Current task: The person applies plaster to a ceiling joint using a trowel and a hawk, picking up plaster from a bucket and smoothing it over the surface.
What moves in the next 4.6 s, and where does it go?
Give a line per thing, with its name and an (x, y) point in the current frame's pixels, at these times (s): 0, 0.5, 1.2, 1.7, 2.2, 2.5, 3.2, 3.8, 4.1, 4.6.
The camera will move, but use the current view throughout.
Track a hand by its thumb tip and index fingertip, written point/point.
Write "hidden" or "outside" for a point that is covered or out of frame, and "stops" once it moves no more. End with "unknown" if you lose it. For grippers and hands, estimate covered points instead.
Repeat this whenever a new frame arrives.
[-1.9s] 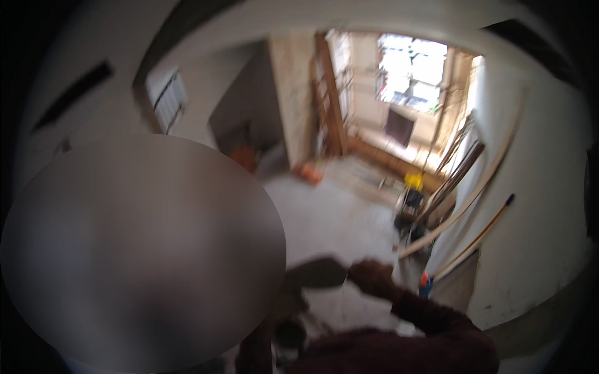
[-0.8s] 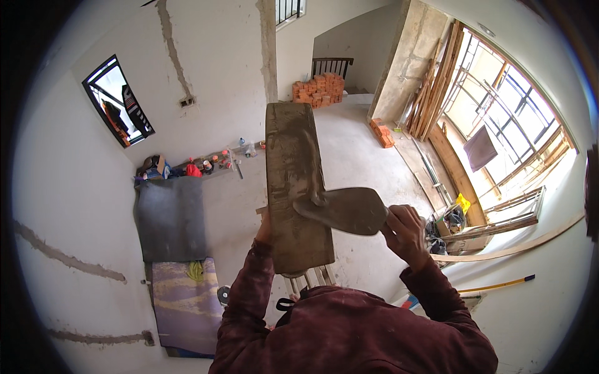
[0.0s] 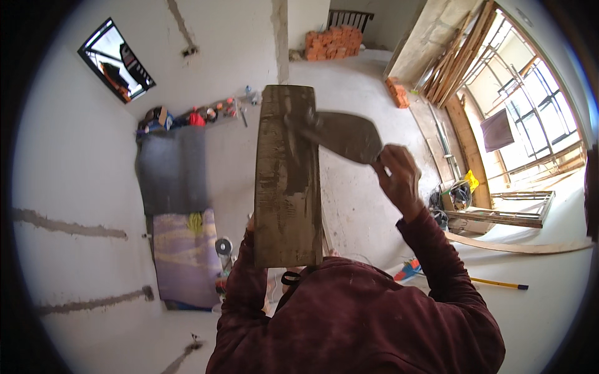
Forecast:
pointed steel trowel: (348, 137) (323, 184) (302, 216) (306, 185) (296, 183) (309, 225) (308, 218) (297, 221) stops
rectangular plastering hawk: (287, 176) (280, 229) (287, 306) (285, 243) (286, 240) (288, 234) (292, 248) (300, 254) (298, 261) (294, 244)
left hand: (266, 203)/(278, 193) (268, 245)/(276, 237) (282, 307)/(288, 305) (271, 253)/(278, 248) (277, 244)/(281, 241) (291, 242)/(289, 238) (282, 250)/(290, 247) (306, 262)/(304, 257) (304, 267)/(299, 260) (293, 250)/(291, 240)
right hand: (373, 165)/(380, 155) (346, 204)/(348, 194) (313, 231)/(317, 228) (318, 201)/(316, 197) (306, 194)/(307, 193) (330, 234)/(324, 226) (324, 232)/(322, 225) (307, 216)/(307, 215) (305, 220)/(307, 219) (305, 221)/(306, 219)

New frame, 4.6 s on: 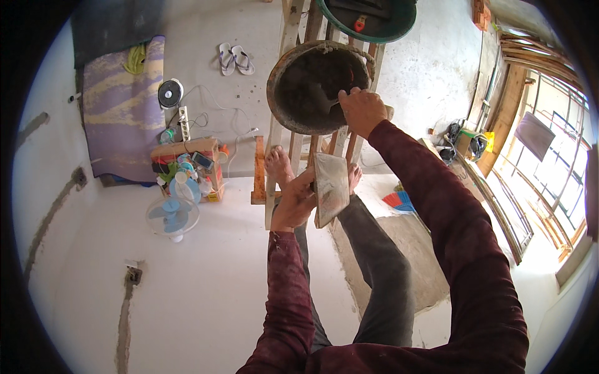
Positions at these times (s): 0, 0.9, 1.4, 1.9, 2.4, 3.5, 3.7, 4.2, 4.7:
pointed steel trowel: (322, 98) (315, 108) (320, 113) (431, 214) hidden hidden hidden hidden hidden
rectangular plastering hawk: (330, 188) (345, 200) (315, 208) (262, 172) hidden hidden hidden hidden hidden
left hand: (324, 202)/(324, 172) (337, 205)/(339, 182) (307, 200)/(304, 176) (283, 205)/(275, 181) unknown
right hand: (346, 107)/(348, 103) (350, 117)/(345, 109) (350, 133)/(348, 121) (461, 227)/(465, 216) unknown

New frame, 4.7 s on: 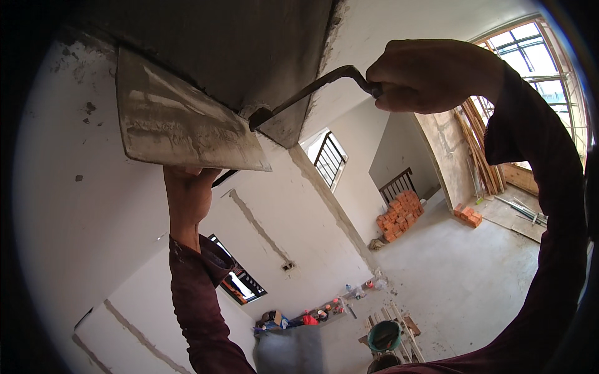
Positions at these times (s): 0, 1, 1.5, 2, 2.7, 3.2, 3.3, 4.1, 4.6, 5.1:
pointed steel trowel: (314, 87) (279, 72) (265, 46) (374, 76) (227, 57) (288, 91) (280, 93) (350, 55) (268, 109) (305, 128)
rectangular plastering hawk: (183, 120) (186, 117) (188, 112) (192, 106) (226, 105) (192, 109) (189, 114) (195, 116) (176, 124) (170, 130)
left hand: (223, 159)/(215, 141) (221, 157)/(220, 152) (225, 155)/(221, 144) (226, 147)/(225, 132) (228, 145)/(222, 111) (221, 148)/(220, 136) (221, 152)/(219, 139) (223, 151)/(222, 137) (217, 160)/(203, 134) (210, 162)/(198, 138)
right hand: (386, 104)/(398, 92) (366, 77)/(390, 72) (403, 69)/(420, 65) (435, 82)/(446, 74) (467, 109)/(471, 90) (350, 108)/(349, 92) (341, 112)/(336, 93) (450, 131)/(447, 114) (319, 139)/(324, 139) (344, 146)/(353, 141)

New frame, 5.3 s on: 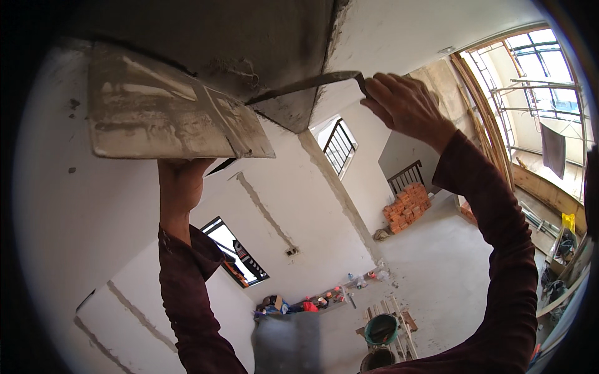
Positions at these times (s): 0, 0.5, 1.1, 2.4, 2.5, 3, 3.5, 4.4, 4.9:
pointed steel trowel: (314, 81) (305, 24) (258, 67) (305, 47) (301, 24) (303, 78) (294, 84) (269, 59) (263, 64)
rectangular plastering hawk: (173, 110) (195, 103) (198, 105) (199, 104) (204, 102) (206, 102) (196, 105) (201, 103) (171, 112)
left hand: (214, 148)/(204, 122) (227, 142)/(229, 131) (227, 147)/(226, 134) (228, 142)/(228, 129) (229, 141)/(229, 126) (228, 144)/(227, 126) (224, 151)/(213, 126) (232, 149)/(221, 125) (214, 154)/(208, 137)
right hand: (364, 102)/(373, 91) (388, 60)/(394, 49) (311, 110)/(317, 111) (375, 65)/(387, 52) (386, 45)/(395, 30) (351, 117)/(350, 116) (334, 125)/(340, 123) (321, 101)/(324, 95) (312, 104)/(324, 101)

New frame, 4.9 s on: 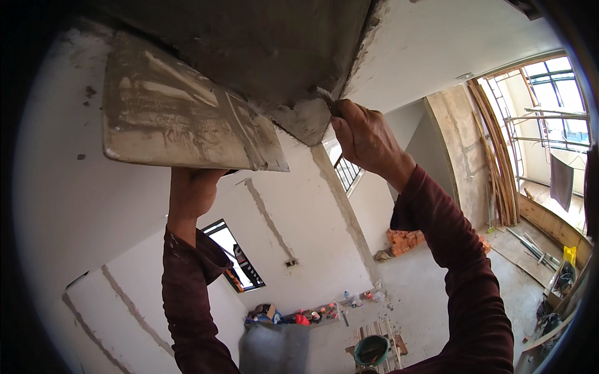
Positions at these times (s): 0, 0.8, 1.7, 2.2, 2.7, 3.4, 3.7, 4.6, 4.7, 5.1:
pointed steel trowel: (285, 75) (286, 117) (330, 109) (328, 39) (306, 75) (315, 120) (329, 125) (412, 44) (395, 58) (309, 75)
rectangular plastering hawk: (187, 112) (175, 121) (178, 119) (199, 106) (194, 108) (172, 128) (168, 124) (198, 105) (209, 106) (221, 105)
left hand: (226, 161)/(223, 143) (217, 162)/(212, 139) (221, 161)/(214, 132) (238, 154)/(231, 125) (233, 158)/(226, 132) (202, 171)/(197, 134) (206, 167)/(199, 132) (238, 158)/(231, 132) (242, 156)/(233, 130) (245, 162)/(240, 136)
right hand: (330, 122)/(343, 119) (326, 158)/(335, 156) (372, 135)/(385, 128) (415, 93)/(432, 81) (356, 120)/(366, 122) (346, 145)/(353, 142) (373, 148)/(381, 141) (457, 109)/(456, 96) (445, 121)/(442, 107) (353, 117)/(361, 117)

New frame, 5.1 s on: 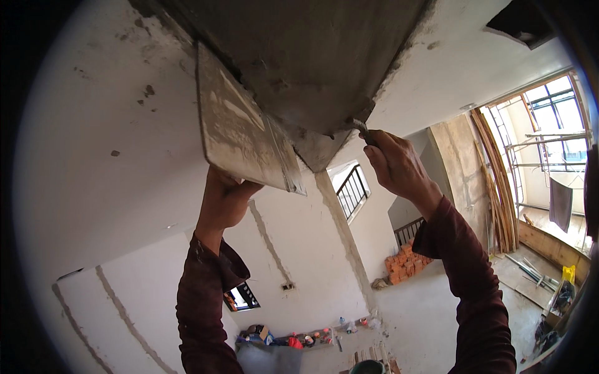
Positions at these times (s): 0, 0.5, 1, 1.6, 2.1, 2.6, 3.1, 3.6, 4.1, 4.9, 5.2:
pointed steel trowel: (328, 107) (431, 225) (445, 249) (426, 248) (429, 254) (426, 254) (307, 123) (320, 138) (394, 221) (427, 270) (428, 285)
rectangular plastering hawk: (245, 126) (199, 134) (197, 136) (200, 135) (200, 141) (218, 134) (226, 132) (224, 129) (219, 136) (250, 143) (278, 164)
left hand: (264, 183)/(261, 158) (239, 180)/(232, 153) (231, 177)/(221, 143) (236, 181)/(226, 148) (234, 178)/(221, 145) (250, 177)/(242, 149) (257, 179)/(255, 158) (257, 177)/(255, 162) (253, 178)/(247, 154) (269, 175)/(265, 164) (278, 190)/(278, 178)
right hand: (365, 149)/(372, 149) (442, 258)/(438, 255) (452, 279)/(445, 278) (439, 277)/(433, 274) (440, 284)/(433, 280) (437, 283)/(431, 280) (349, 179)/(354, 178) (342, 175)/(350, 176) (405, 247)/(405, 244) (434, 297)/(430, 294) (433, 312)/(430, 307)

